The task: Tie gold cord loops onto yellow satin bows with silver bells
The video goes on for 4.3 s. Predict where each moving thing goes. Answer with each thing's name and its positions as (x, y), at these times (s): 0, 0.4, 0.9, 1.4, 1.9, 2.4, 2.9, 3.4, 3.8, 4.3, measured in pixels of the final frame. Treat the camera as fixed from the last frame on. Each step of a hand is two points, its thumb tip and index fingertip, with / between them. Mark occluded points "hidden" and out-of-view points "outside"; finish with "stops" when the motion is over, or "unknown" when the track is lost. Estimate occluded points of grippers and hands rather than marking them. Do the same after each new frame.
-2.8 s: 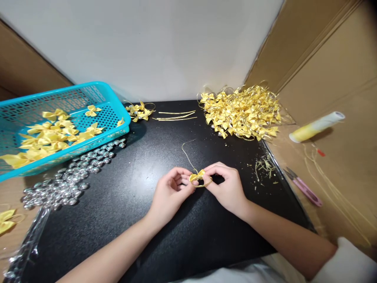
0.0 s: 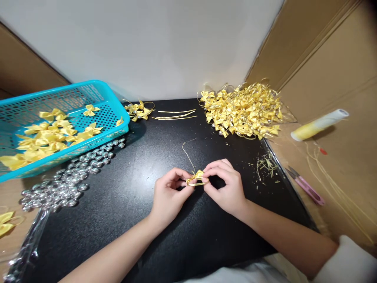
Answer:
yellow satin bow with silver bell: (197, 177) (198, 178) (198, 178) (193, 179) (183, 162) (177, 157) (166, 159) (196, 195) (190, 169) (193, 173)
thin gold cord: (187, 156) (187, 155) (187, 156) (186, 156) (196, 176) (199, 172) (191, 179) (201, 174) (207, 173) (200, 178)
left hand: (197, 181)/(191, 181) (194, 183)/(191, 182) (194, 184)/(191, 182) (195, 182)/(194, 183) (183, 165)/(174, 161) (178, 160)/(169, 155) (167, 165)/(160, 152) (195, 199)/(184, 184) (187, 172)/(176, 166) (191, 177)/(181, 174)
right hand: (206, 176)/(203, 181) (207, 179)/(202, 175) (213, 171)/(205, 172) (199, 175)/(196, 182) (212, 195)/(215, 203) (234, 200)/(232, 204) (215, 184)/(217, 184) (202, 148)/(207, 151) (213, 163)/(212, 165) (202, 178)/(202, 184)

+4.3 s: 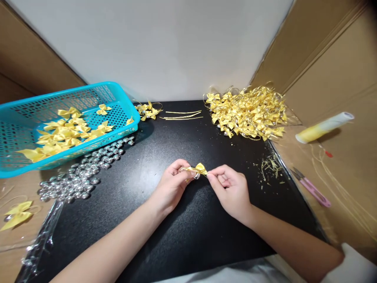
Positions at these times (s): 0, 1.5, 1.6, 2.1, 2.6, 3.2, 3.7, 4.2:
thin gold cord: (207, 175) (195, 182) (194, 180) (191, 173) (188, 177) (189, 176) (189, 173) (189, 172)
left hand: (198, 173)/(188, 170) (203, 178)/(192, 176) stops

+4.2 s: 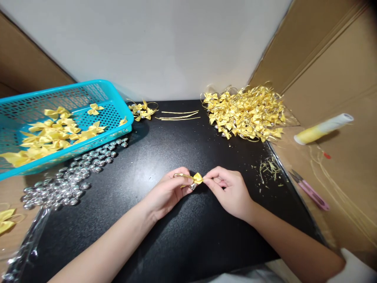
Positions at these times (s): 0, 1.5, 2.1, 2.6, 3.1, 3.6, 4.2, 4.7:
left hand: (197, 182)/(187, 182) (199, 180)/(191, 179) (197, 178)/(193, 173) (201, 181)/(194, 178) (200, 180)/(194, 174) (200, 181)/(193, 174) (199, 180)/(191, 174) (200, 182)/(190, 176)

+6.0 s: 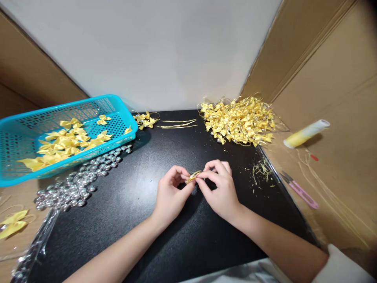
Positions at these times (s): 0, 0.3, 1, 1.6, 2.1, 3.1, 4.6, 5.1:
yellow satin bow with silver bell: (192, 178) (189, 169) (186, 167) (187, 168) (188, 170) (192, 169) (194, 173) (195, 173)
thin gold cord: (197, 173) (200, 177) (212, 167) (212, 166) (218, 161) (212, 179) (200, 176) (198, 177)
left hand: (196, 180)/(188, 179) (190, 173)/(179, 169) (187, 170)/(175, 167) (187, 170)/(174, 169) (188, 172)/(176, 170) (191, 173)/(185, 175) (192, 176)/(190, 174) (192, 176)/(191, 173)
right hand: (199, 176)/(195, 179) (214, 182)/(209, 186) (251, 167)/(252, 170) (250, 159)/(255, 160) (254, 153)/(260, 150) (242, 173)/(241, 172) (207, 175)/(206, 179) (202, 179)/(202, 184)

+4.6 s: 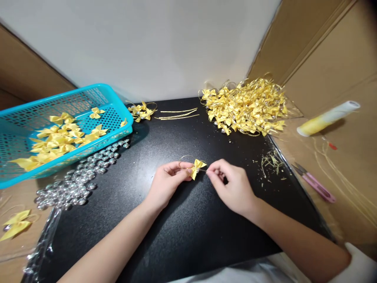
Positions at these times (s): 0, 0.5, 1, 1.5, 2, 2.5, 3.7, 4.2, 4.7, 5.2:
thin gold cord: (204, 171) (202, 172) (189, 157) (187, 157) (189, 158) (188, 158) (186, 160) (184, 170) stops
left hand: (194, 171)/(193, 168) (195, 171)/(194, 167) (198, 172)/(195, 168) (198, 171)/(191, 172) (199, 173)/(192, 173) (199, 172)/(195, 174) stops
right hand: (211, 170)/(211, 175) (206, 174)/(206, 179) (206, 172)/(206, 180) (206, 171)/(206, 179) (204, 171)/(206, 180) (205, 172)/(205, 180) (203, 174)/(204, 180) (203, 174)/(203, 179) (206, 173)/(204, 182) (207, 169)/(204, 175)

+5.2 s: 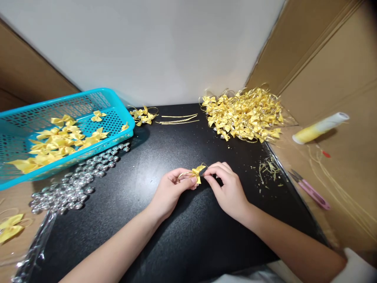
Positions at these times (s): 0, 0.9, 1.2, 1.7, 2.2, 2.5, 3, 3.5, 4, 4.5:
yellow satin bow with silver bell: (197, 174) (193, 181) (195, 173) (192, 170) (194, 173) (193, 172) (195, 171) (196, 171) (191, 169) (187, 167)
thin gold cord: (185, 175) (196, 175) (213, 179) (213, 172) (221, 165) (220, 165) (219, 169) (202, 165) (192, 161) (184, 158)
left hand: (199, 180)/(195, 178) (197, 184)/(189, 182) (196, 178)/(183, 176) (194, 174)/(185, 173) (194, 177)/(189, 178) (195, 175)/(194, 176) (198, 174)/(195, 170) (211, 180)/(211, 179) (197, 163)/(197, 172) (183, 158)/(190, 161)
right hand: (207, 174)/(204, 180) (197, 180)/(194, 183) (229, 179)/(226, 186) (239, 164)/(237, 158) (264, 147)/(262, 146) (260, 154)/(260, 149) (252, 165)/(251, 160) (205, 158)/(201, 156) (186, 158)/(184, 157) (193, 157)/(183, 158)

